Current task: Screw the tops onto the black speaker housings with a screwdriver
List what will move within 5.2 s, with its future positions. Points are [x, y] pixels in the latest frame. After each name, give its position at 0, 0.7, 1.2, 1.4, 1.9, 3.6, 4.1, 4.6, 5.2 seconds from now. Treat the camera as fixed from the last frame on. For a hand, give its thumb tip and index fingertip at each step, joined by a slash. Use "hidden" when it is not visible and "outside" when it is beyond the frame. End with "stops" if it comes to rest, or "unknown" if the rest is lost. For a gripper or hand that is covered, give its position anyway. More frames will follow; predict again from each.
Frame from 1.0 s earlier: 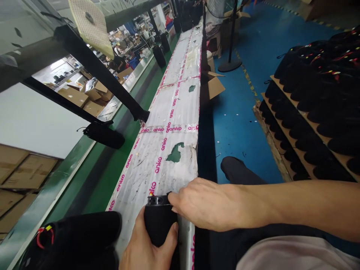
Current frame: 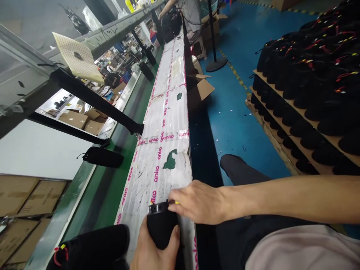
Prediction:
black speaker housing: hidden [162, 231] [164, 231] [164, 231] [163, 226] [166, 223] [166, 225] [166, 227] [166, 224]
right hand: [170, 207]/[173, 201] [179, 211]/[181, 208] [176, 211]/[184, 207] [176, 211]/[183, 208] [175, 211]/[179, 204] [183, 206]/[183, 202] [189, 206]/[182, 201] [176, 212]/[178, 201] [180, 206]/[185, 201]

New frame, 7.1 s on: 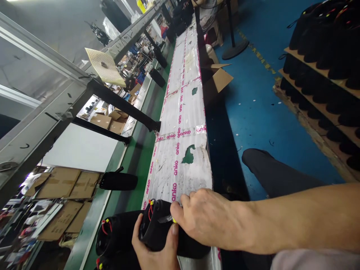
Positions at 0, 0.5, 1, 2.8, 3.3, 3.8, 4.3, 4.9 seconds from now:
black speaker housing: [173, 231] [171, 233] [174, 230] hidden [181, 236] [180, 236] [181, 238] [185, 241]
yellow-handled hand tool: [175, 219] [177, 217] [175, 215] [182, 208] [187, 201] [185, 199] [184, 198] [184, 209]
left hand: [170, 220]/[140, 217] [159, 224]/[135, 219] [165, 216]/[136, 216] unknown
right hand: [187, 215]/[181, 213] [182, 212]/[183, 211] [187, 208]/[182, 210] [186, 200]/[184, 203] [187, 200]/[177, 199] [182, 198]/[181, 198] [183, 196]/[182, 199] [184, 204]/[185, 203]

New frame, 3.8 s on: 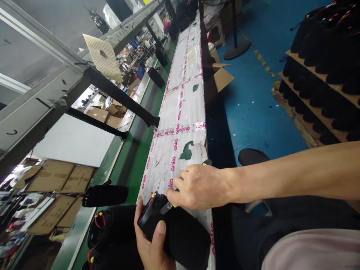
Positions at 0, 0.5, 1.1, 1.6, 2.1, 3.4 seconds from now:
black speaker housing: [174, 231] [175, 232] [179, 236] [180, 236] [176, 238] [176, 244]
yellow-handled hand tool: [181, 194] [180, 193] [179, 205] [181, 197] [176, 211] [176, 214]
left hand: [160, 218]/[140, 202] [161, 217]/[142, 202] [170, 226]/[153, 199] [165, 220]/[151, 201] [164, 219]/[145, 208] [171, 221]/[149, 207]
right hand: [178, 192]/[177, 193] [179, 191]/[178, 194] [179, 199]/[181, 198] [180, 206]/[186, 195] [175, 215]/[181, 206] [181, 200]/[180, 205]

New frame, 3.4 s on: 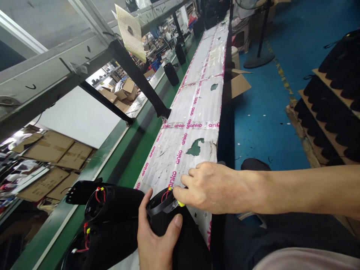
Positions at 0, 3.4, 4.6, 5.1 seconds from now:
black speaker housing: [177, 231] outside outside hidden
right hand: [189, 190]/[186, 194] outside outside unknown

